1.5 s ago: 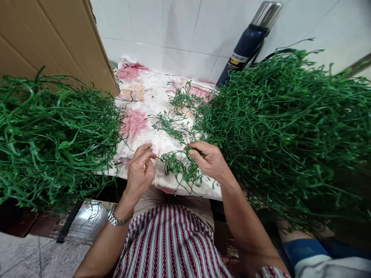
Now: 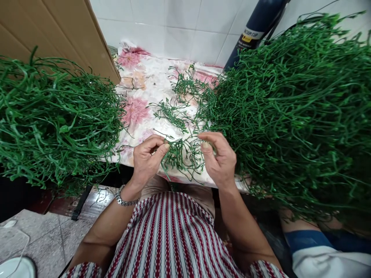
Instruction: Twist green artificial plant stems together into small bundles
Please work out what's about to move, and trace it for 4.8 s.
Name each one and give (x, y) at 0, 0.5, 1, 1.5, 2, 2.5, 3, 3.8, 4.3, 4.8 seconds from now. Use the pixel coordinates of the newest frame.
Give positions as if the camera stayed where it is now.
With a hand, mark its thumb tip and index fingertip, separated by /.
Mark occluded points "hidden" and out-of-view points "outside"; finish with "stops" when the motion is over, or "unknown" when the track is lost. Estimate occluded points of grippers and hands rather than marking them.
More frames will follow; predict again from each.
small bunch of green plant stems: (176, 153) (171, 165) (175, 175) (178, 164) (182, 166) (184, 169) (181, 172) (172, 170) (176, 170) (177, 170)
left hand: (168, 145)/(167, 151) (172, 153)/(172, 153) (179, 159)/(184, 164) (175, 161)/(180, 165) (175, 164)/(179, 169) (179, 168)/(182, 172) (177, 167)/(177, 174) (175, 160)/(181, 160) (176, 164)/(180, 164) (175, 165)/(177, 170)
right hand: (202, 146)/(196, 140) (178, 163)/(175, 164) (176, 165)/(172, 150) (183, 159)/(182, 158) (188, 165)/(184, 165) (190, 164)/(184, 164) (187, 166)/(187, 170) (186, 160)/(186, 155) (182, 166)/(183, 167) (186, 169)/(181, 170)

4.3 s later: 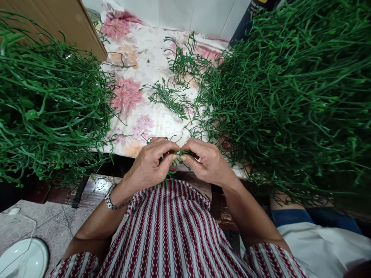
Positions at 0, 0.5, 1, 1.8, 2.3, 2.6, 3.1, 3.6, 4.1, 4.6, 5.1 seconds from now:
small bunch of green plant stems: (176, 160) (176, 160) (180, 172) (176, 193) (171, 191) (175, 180) (170, 197) (159, 195) (162, 197) (139, 179) (152, 155)
left hand: (175, 154)/(179, 154) (174, 155)/(176, 160) (173, 168)/(166, 179) (178, 194)/(171, 203) (175, 190)/(174, 196) (179, 176)/(173, 184) (182, 191)/(167, 202) (176, 188)/(169, 197) (179, 190)/(176, 198) (148, 158)/(157, 162) (150, 170)/(159, 171)
right hand: (182, 156)/(183, 156) (186, 158)/(181, 160) (184, 172)/(191, 177) (184, 191)/(181, 195) (184, 186)/(181, 188) (182, 187)/(184, 181) (183, 196)/(192, 195) (183, 190)/(187, 190) (180, 198)/(185, 194) (203, 133)/(203, 132) (182, 143)/(178, 142)

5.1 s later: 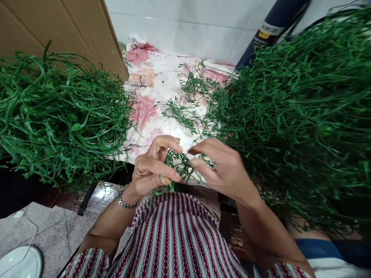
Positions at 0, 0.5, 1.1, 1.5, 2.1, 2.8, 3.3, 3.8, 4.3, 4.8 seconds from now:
small bunch of green plant stems: (173, 168) (180, 195) (192, 155) (185, 153) (180, 168) (174, 179) (167, 190) (155, 212) (173, 183) (171, 182)
left hand: (171, 182)/(178, 183) (185, 190)/(190, 197) (168, 180)/(176, 182) unknown
right hand: (196, 159)/(192, 157) (177, 170)/(178, 173) (215, 141)/(212, 146) (213, 141)/(210, 144) (192, 152)/(189, 147) (187, 164)/(183, 161) (192, 177)/(188, 181) (195, 199)/(193, 207) (175, 174)/(185, 176) (179, 176)/(177, 171)

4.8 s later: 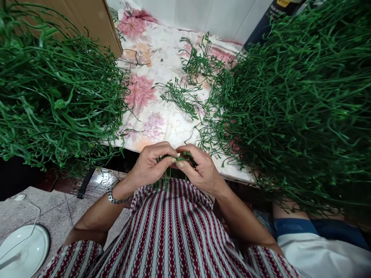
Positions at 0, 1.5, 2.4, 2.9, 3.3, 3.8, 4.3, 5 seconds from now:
small bunch of green plant stems: (171, 167) (163, 178) (178, 155) (179, 149) (178, 152) (174, 166) (170, 169) (169, 170)
left hand: (177, 158)/(178, 161) (174, 156)/(179, 161) (185, 140)/(191, 130) (174, 146)/(182, 140) (174, 150)/(180, 146) (177, 145)/(175, 148) (179, 150)/(178, 150) (172, 147)/(168, 149)
right hand: (179, 161)/(177, 155) (222, 136)/(223, 128) (188, 146)/(181, 142) (189, 146)/(183, 144) (185, 149)/(181, 150) (182, 150)/(181, 157) (176, 154)/(183, 162) (175, 154)/(179, 161)

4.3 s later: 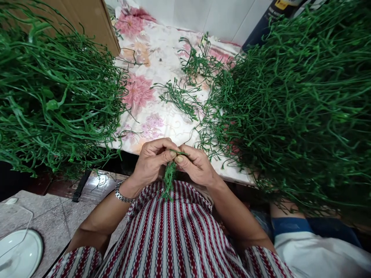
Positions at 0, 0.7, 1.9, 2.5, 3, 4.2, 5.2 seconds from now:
small bunch of green plant stems: (170, 173) (169, 174) (158, 161) (171, 157) (173, 155) (164, 217) (162, 174)
left hand: (179, 153)/(178, 153) (172, 151)/(168, 152) (170, 128)/(168, 133) (172, 154)/(171, 155) (168, 153)/(168, 154) (167, 217)/(166, 229) (172, 169)/(173, 173)
right hand: (176, 158)/(183, 165) (175, 157)/(179, 165) (166, 155)/(166, 147) (174, 157)/(176, 153) (178, 155)/(177, 153) (178, 216)/(188, 219) (193, 162)/(185, 167)

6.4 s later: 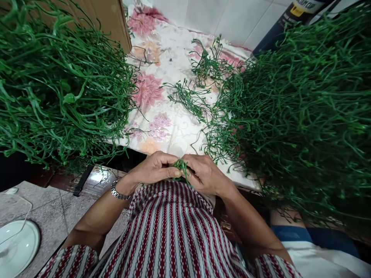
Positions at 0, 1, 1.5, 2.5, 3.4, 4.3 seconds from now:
small bunch of green plant stems: (181, 168) (178, 186) (154, 177) (178, 160) (165, 168) (179, 153)
left hand: (181, 174)/(172, 177) (175, 178)/(169, 189) (163, 169)/(156, 179) (183, 154)/(182, 162) (170, 134)/(161, 149) (180, 124)/(188, 121)
right hand: (180, 170)/(185, 172) (185, 180)/(187, 184) (198, 185)/(195, 188) (174, 168)/(172, 151) (205, 168)/(202, 171) (187, 150)/(188, 156)

